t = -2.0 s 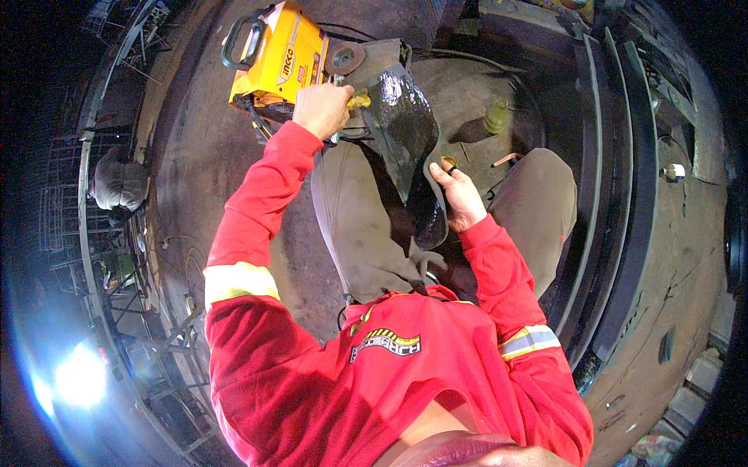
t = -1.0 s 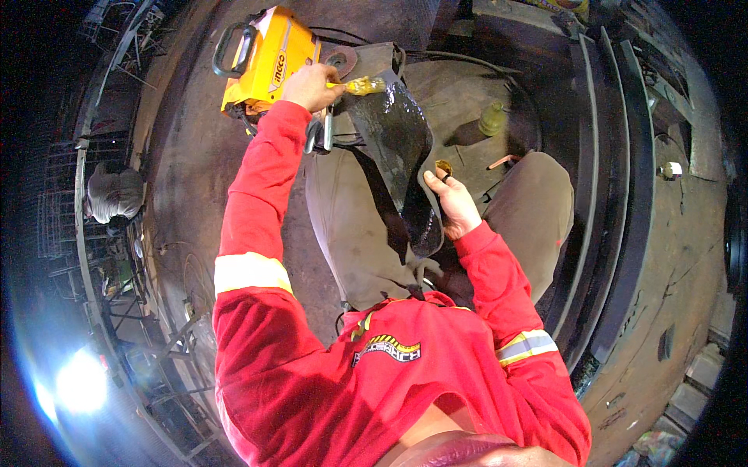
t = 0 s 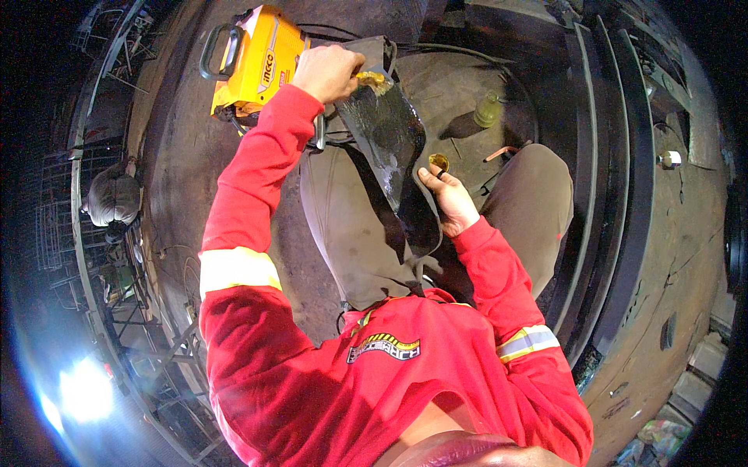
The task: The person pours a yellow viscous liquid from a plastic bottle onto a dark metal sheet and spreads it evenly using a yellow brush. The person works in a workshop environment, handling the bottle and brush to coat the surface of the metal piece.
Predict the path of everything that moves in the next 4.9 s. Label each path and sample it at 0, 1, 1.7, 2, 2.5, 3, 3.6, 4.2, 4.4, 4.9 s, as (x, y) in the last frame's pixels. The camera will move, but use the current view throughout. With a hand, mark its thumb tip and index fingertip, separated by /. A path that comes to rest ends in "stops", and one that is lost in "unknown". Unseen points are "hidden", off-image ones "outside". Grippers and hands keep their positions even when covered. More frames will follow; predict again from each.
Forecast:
yellow paintbrush: (366, 79) (349, 60) (378, 153) (375, 109) (358, 92) (349, 93) (371, 83) (359, 113) (362, 144) (352, 98)
dark glossy sheet: (393, 152) (389, 150) (395, 141) (399, 141) (404, 125) stops
left hand: (351, 78)/(352, 68) (338, 60)/(339, 52) (360, 152)/(355, 138) (360, 109)/(354, 96) (343, 99)/(342, 89) (336, 99)/(330, 84) (354, 88)/(350, 77) (346, 117)/(337, 103) (342, 140)/(334, 127) (337, 112)/(331, 104)
right hand: (422, 169)/(416, 164) (421, 169)/(413, 165) (422, 161)/(414, 156) (422, 157)/(415, 154) (426, 139)/(426, 135) (427, 140)/(424, 136) (424, 140)/(417, 137) stops

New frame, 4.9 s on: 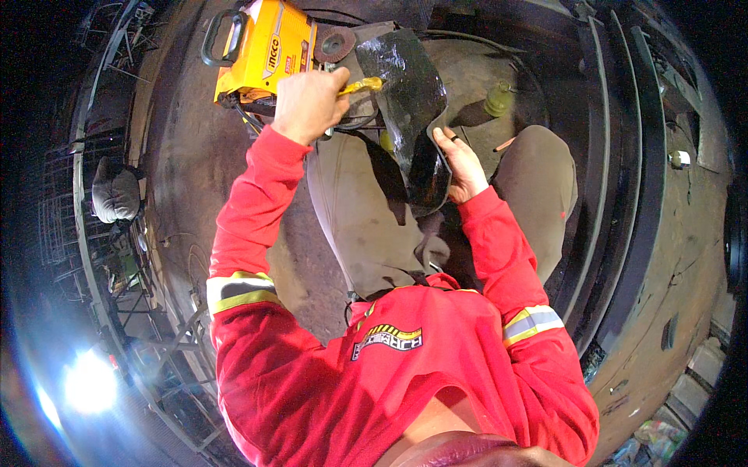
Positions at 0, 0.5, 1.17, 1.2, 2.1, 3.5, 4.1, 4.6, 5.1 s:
yellow paintbrush: (360, 85) (358, 122) (370, 146) (366, 145) (363, 142) (336, 113) (357, 96) (348, 108) (360, 104)
left hand: (345, 99)/(338, 92) (340, 126)/(329, 117) (351, 145)/(342, 133) (346, 144)/(336, 132) (345, 146)/(332, 135) (318, 120)/(306, 109) (341, 100)/(331, 88) (334, 109)/(323, 97) (345, 112)/(334, 101)

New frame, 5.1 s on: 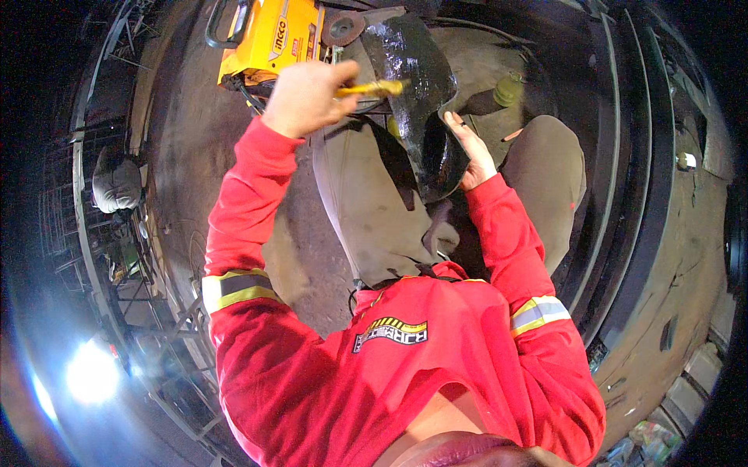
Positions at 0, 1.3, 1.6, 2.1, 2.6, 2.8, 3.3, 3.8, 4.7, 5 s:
yellow paintbrush: (372, 89) (355, 132) (423, 131) (408, 139) (419, 153) (416, 176) (419, 174) (408, 181) (384, 149) (351, 102)
dark glossy sheet: (422, 105) (434, 104) (437, 99) (447, 102) (438, 108) (439, 110) (443, 104) (441, 105) (440, 109) (430, 117)
left hand: (356, 97)/(345, 86) (345, 147)/(325, 143) (408, 148)/(391, 141) (398, 159)/(377, 156) (405, 164)/(389, 156) (398, 187)/(388, 175) (382, 194)/(378, 181) (369, 198)/(364, 185) (340, 165)/(346, 156) (326, 128)/(317, 120)
right hand: (446, 112)/(433, 110) (454, 111)/(440, 102) (452, 108)/(429, 102) (454, 103)/(426, 102) (457, 102)/(421, 101) (459, 102)/(426, 101) (454, 107)/(437, 100) (456, 108)/(438, 100) (457, 107)/(441, 103) (452, 111)/(435, 108)

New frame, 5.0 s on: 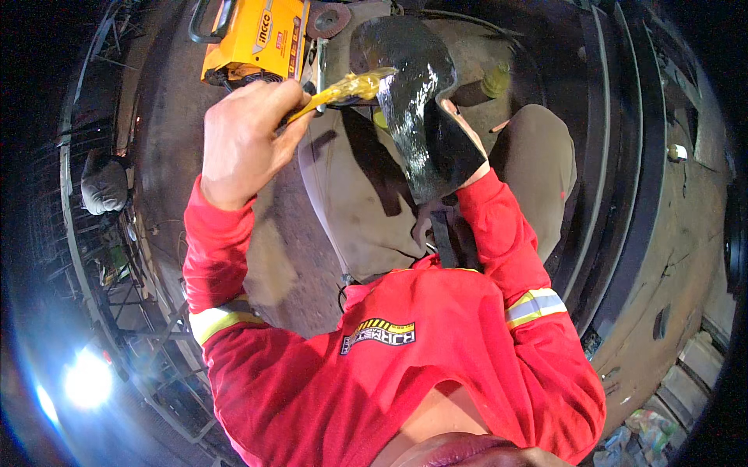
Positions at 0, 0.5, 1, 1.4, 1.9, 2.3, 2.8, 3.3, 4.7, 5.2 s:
yellow paintbrush: (338, 92) (339, 49) (365, 47) (404, 51) (362, 31) (268, 89) (259, 103) (321, 81) (376, 93) (375, 91)
dark glossy sheet: (418, 107) (409, 107) (412, 104) (414, 112) (415, 106) (403, 93) (412, 87) outside outside outside
left hand: (313, 119)/(303, 111) (325, 62)/(312, 49) (343, 51)/(335, 37) (388, 44)/(381, 27) (329, 51)/(317, 48) (253, 120)/(251, 127) (255, 147)/(255, 151) (310, 114)/(304, 117) (359, 113)/(346, 114) (362, 111)/(348, 114)
right hand: (441, 102)/(424, 99) (441, 116)/(426, 113) (434, 119)/(423, 116) (432, 120)/(423, 117) (434, 113)/(422, 109) (453, 94)/(417, 89) (445, 82)/(417, 78) (551, 7)/outside (552, 16)/(536, 3) (556, 56)/(546, 43)

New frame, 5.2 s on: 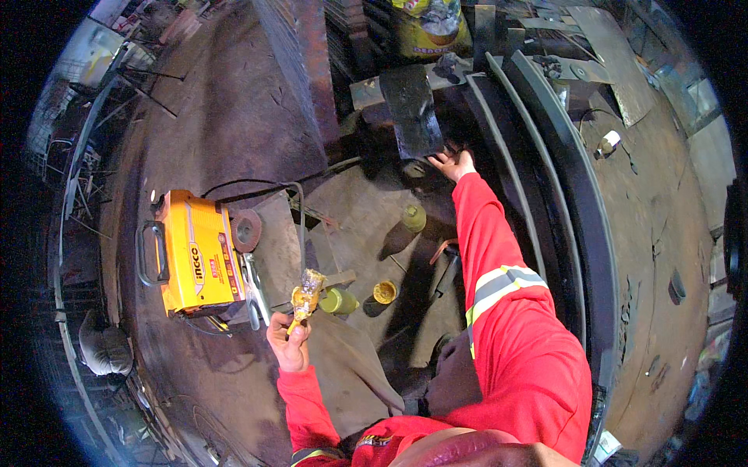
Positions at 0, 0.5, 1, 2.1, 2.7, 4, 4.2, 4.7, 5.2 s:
yellow paintbrush: (303, 302) (303, 303) (304, 301) (268, 303) (253, 298) (232, 371) (231, 376) (229, 374) (219, 377)
left hand: (298, 329)/(290, 327) (297, 328)/(289, 324) (298, 328)/(290, 327) (267, 337)/(269, 321) (269, 326)/(270, 314) (262, 385)/(250, 374) (260, 389)/(252, 381) (259, 390)/(250, 381) (253, 394)/(248, 390)
right hand: (460, 147)/(446, 140) (454, 137)/(441, 135) (455, 125)/(436, 130) (437, 255)/(436, 259) (437, 249)/(437, 251) (412, 230)/(433, 205) (414, 229)/(434, 206) (421, 241)/(441, 222) (444, 250)/(451, 238)

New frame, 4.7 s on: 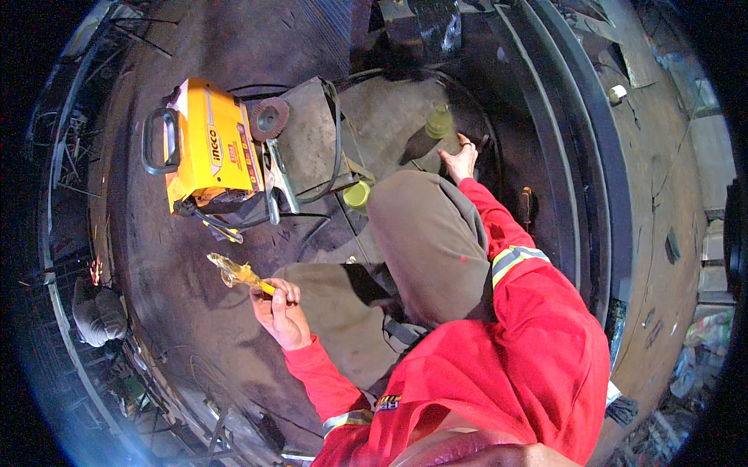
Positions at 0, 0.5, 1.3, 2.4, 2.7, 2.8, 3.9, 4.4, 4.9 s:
yellow paintbrush: (243, 276) (229, 284) (226, 339) (378, 215) (388, 206) (389, 204) (392, 202) (375, 186) (375, 197)
small white bottle cap: (352, 259) (352, 259) (350, 258) (444, 189) (454, 107) (439, 102) hidden (444, 109) (444, 109)
left hand: (279, 292)/(268, 283) (271, 301)/(263, 298) (265, 339)/(257, 332) (360, 245)/(352, 232) (371, 231)/(365, 220) (372, 229)/(366, 218) (377, 229)/(371, 218) (363, 219)/(352, 203) (364, 234)/(353, 222)
right hand: (441, 151)/(460, 135) (465, 160)/(472, 150) (361, 261)/(356, 259) (449, 196)/(452, 192) (459, 110)/(464, 105) (440, 103)/(443, 97) (435, 115)/(438, 107) (443, 200)/(443, 171) (418, 209)/(417, 180)

